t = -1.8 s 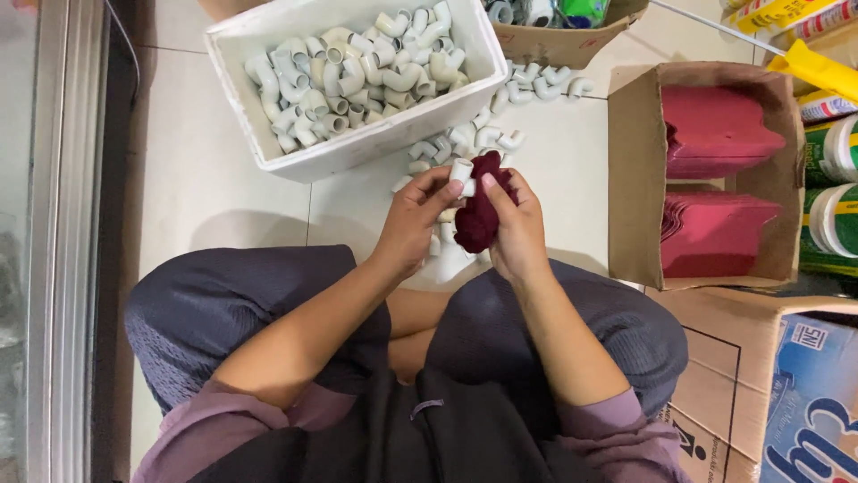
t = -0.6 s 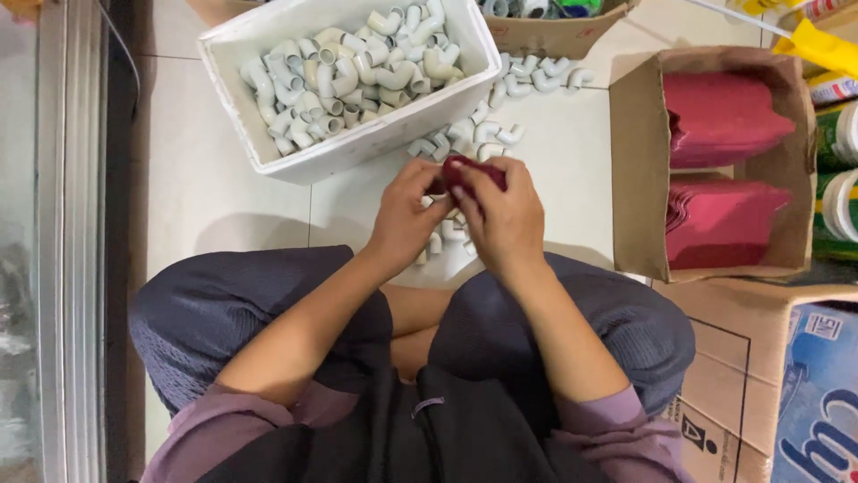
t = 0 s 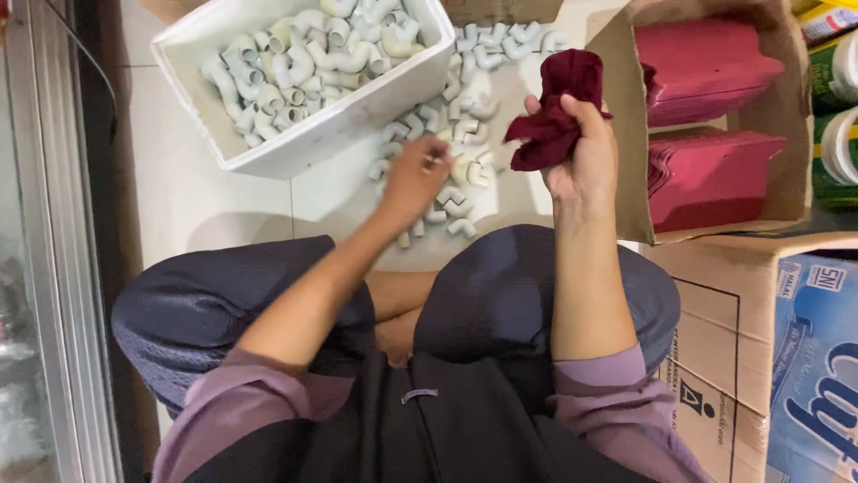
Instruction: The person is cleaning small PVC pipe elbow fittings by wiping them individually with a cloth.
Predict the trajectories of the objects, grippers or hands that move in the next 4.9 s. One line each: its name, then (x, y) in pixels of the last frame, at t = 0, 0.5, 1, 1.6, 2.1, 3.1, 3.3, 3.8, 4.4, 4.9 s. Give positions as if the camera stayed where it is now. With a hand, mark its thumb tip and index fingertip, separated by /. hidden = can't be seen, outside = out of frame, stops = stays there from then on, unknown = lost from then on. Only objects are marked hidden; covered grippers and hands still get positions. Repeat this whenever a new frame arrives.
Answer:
maroon cloth: (556, 107) (563, 106) (397, 164) (424, 191) (420, 189) (434, 183) (452, 178) (512, 150) (389, 174) (429, 190)
off-white PVC elbow: hidden hidden hidden (390, 171) (398, 177) (402, 178) (382, 136) hidden hidden hidden
left hand: (447, 162)/(447, 151) (491, 166)/(491, 171) (416, 181)/(378, 134) (408, 187)/(392, 158) (406, 183)/(397, 158) (412, 192)/(399, 164) (361, 135)/(375, 134) (384, 193)/(379, 200) (407, 192)/(394, 185) (398, 186)/(388, 164)
right hand: (571, 106)/(566, 88) (571, 96)/(577, 91) (395, 174)/(380, 153) (399, 178)/(408, 194) (426, 167)/(412, 162) (408, 179)/(422, 180) (440, 141)/(450, 163) (520, 109)/(526, 131) (388, 192)/(376, 168) (402, 183)/(410, 166)

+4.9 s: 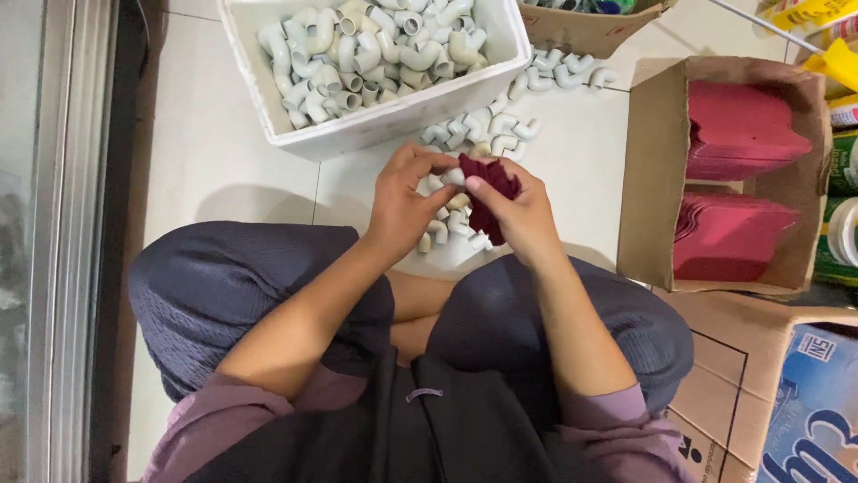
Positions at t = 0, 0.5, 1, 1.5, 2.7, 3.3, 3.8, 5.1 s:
maroon cloth: (489, 195) (497, 193) (494, 202) (492, 208) (569, 158) (537, 163) (458, 168) (504, 177)
white PVC elbow: (452, 177) (467, 174) (464, 164) (457, 171) hidden hidden hidden hidden
left hand: (460, 185)/(455, 162) (477, 190)/(467, 165) (461, 176)/(464, 156) (469, 188)/(445, 157) (419, 162)/(406, 160) (459, 180)/(440, 166) (460, 188)/(449, 173) (451, 167)/(453, 155)
right hand: (467, 183)/(473, 168) (484, 173)/(486, 162) (464, 199)/(479, 184) (470, 189)/(473, 194) (578, 150)/(574, 136) (537, 139)/(541, 138) (466, 180)/(462, 152) (485, 183)/(496, 155)

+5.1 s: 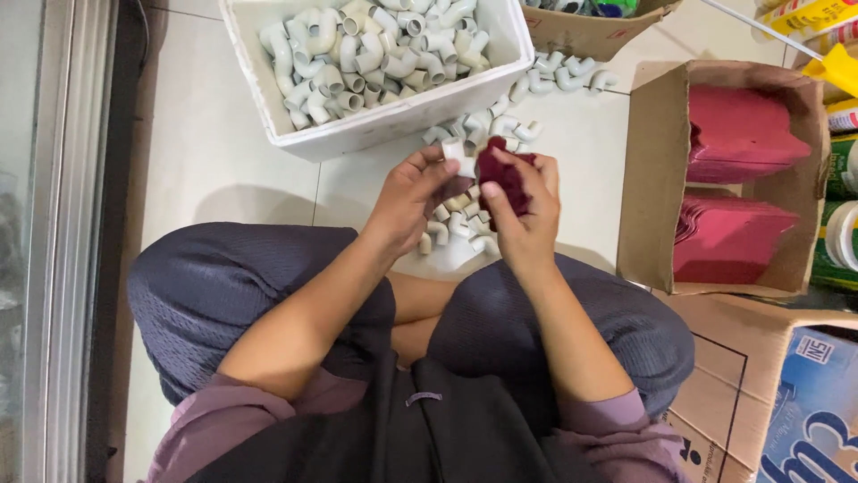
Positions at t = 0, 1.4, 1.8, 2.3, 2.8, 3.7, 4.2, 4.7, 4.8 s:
maroon cloth: (503, 177) (500, 198) (539, 183) (586, 157) (514, 156) (471, 191) (471, 197) (489, 203) (499, 194)
white PVC elbow: (457, 157) (478, 195) (442, 131) hidden hidden hidden hidden hidden hidden
white PVC elbow: hidden hidden hidden hidden (454, 188) (443, 172) (451, 175) (460, 190) (436, 152)
left hand: (450, 167)/(452, 155) (464, 188)/(458, 170) (431, 132)/(426, 127) (425, 202)/(425, 200) (456, 202)/(440, 194) (443, 181)/(448, 175) (443, 179)/(455, 179) (463, 199)/(451, 169) (421, 156)/(420, 144)
right hand: (483, 183)/(494, 155) (458, 210)/(471, 181) (559, 149)/(547, 156) (584, 150)/(613, 120) (490, 155)/(510, 142) (447, 205)/(453, 190) (452, 208)/(453, 195) (471, 179)/(473, 184) (499, 160)/(498, 173)

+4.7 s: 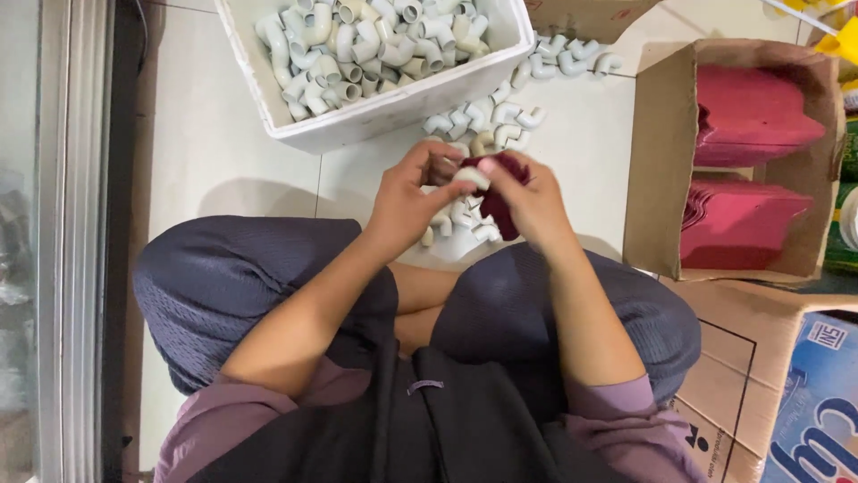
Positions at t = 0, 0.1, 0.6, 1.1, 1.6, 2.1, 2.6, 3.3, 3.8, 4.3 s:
maroon cloth: (500, 192) (511, 182) (570, 149) (551, 160) (498, 182) (500, 197) (470, 181) (486, 191) (499, 176) (561, 160)
white PVC elbow: (471, 178) (447, 141) hidden hidden hidden hidden hidden hidden hidden hidden
cream PVC elbow: hidden (460, 176) (472, 176) (480, 177) (473, 164) (473, 171) (451, 153) (458, 157) (400, 102) (345, 32)
left hand: (474, 187)/(462, 157) (431, 145)/(430, 133) (461, 200)/(462, 188) (486, 193)/(472, 178) (460, 175)/(474, 173) (474, 188)/(466, 191) (451, 174)/(441, 164) (471, 170)/(465, 142) (397, 119)/(411, 119) (418, 236)/(420, 230)
right hand: (482, 167)/(484, 173) (510, 148)/(509, 161) (565, 146)/(583, 124) (561, 131)/(565, 131) (504, 148)/(488, 141) (476, 179)/(484, 176) (458, 184)/(462, 196) (467, 174)/(470, 168) (500, 152)/(497, 167) (581, 124)/(570, 142)

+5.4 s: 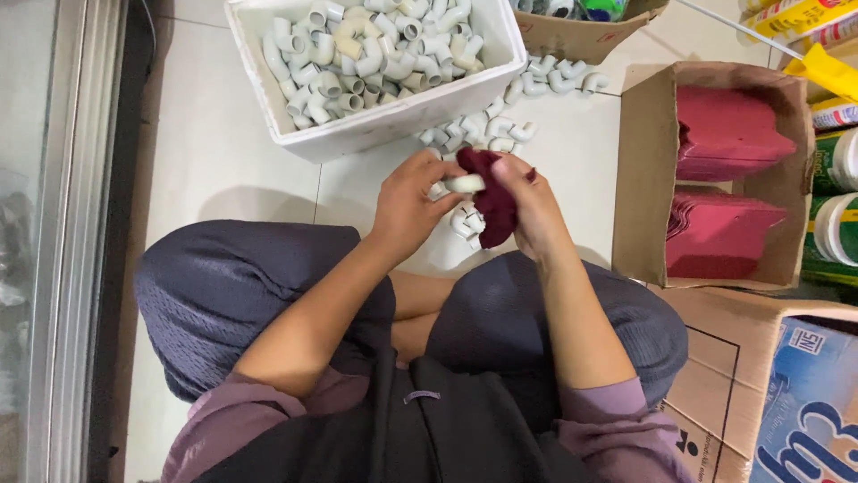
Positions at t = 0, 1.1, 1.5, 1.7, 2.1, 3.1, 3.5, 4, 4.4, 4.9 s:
maroon cloth: (492, 196) (517, 182) (523, 180) (532, 170) (528, 168) (487, 197) (491, 196) (478, 196) (542, 151) (527, 173)
off-white PVC elbow: (459, 185) (484, 187) (419, 189) (390, 190) (368, 168) (455, 176) (465, 184) (388, 102) hidden hidden
white PVC elbow: hidden hidden hidden (432, 199) (432, 199) (432, 199) (432, 199) (432, 199) (443, 187) (459, 169)
left hand: (464, 197)/(463, 176) (462, 179)/(466, 164) (460, 209)/(455, 205) (441, 242)/(437, 229) (385, 189)/(367, 177) (449, 189)/(451, 159) (467, 211)/(464, 186) (392, 120)/(396, 125) (443, 196)/(439, 184) (469, 188)/(452, 173)
right hand: (493, 164)/(484, 155) (501, 178)/(508, 167) (514, 159)/(524, 159) (527, 148)/(532, 150) (522, 146)/(527, 147) (467, 186)/(477, 167) (504, 158)/(489, 151) (481, 168)/(478, 159) (541, 150)/(552, 128) (523, 154)/(525, 147)

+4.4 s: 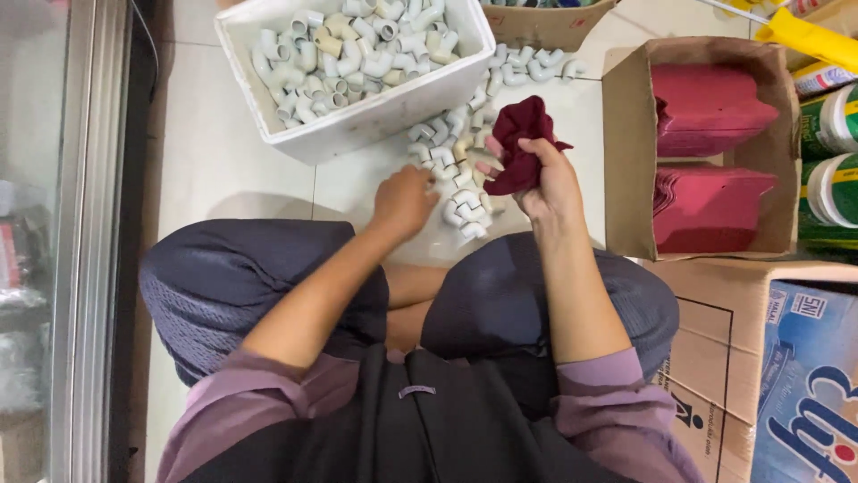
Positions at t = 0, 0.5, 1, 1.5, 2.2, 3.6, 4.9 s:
maroon cloth: (520, 144) (507, 164) (447, 167) (465, 183) (474, 190) (513, 152) (434, 168)
white PVC elbow: (434, 187) (447, 168) (443, 173) (438, 179) (442, 163) hidden hidden
left hand: (435, 195)/(430, 185) (456, 183)/(441, 172) (430, 167)/(444, 175) (434, 168)/(444, 176) (444, 175)/(440, 157) (358, 112)/(378, 109) (429, 180)/(425, 177)
right hand: (518, 142)/(528, 122) (501, 146)/(503, 141) (447, 166)/(438, 143) (442, 188)/(450, 160) (451, 179)/(464, 175) (490, 158)/(522, 137) (431, 177)/(428, 164)

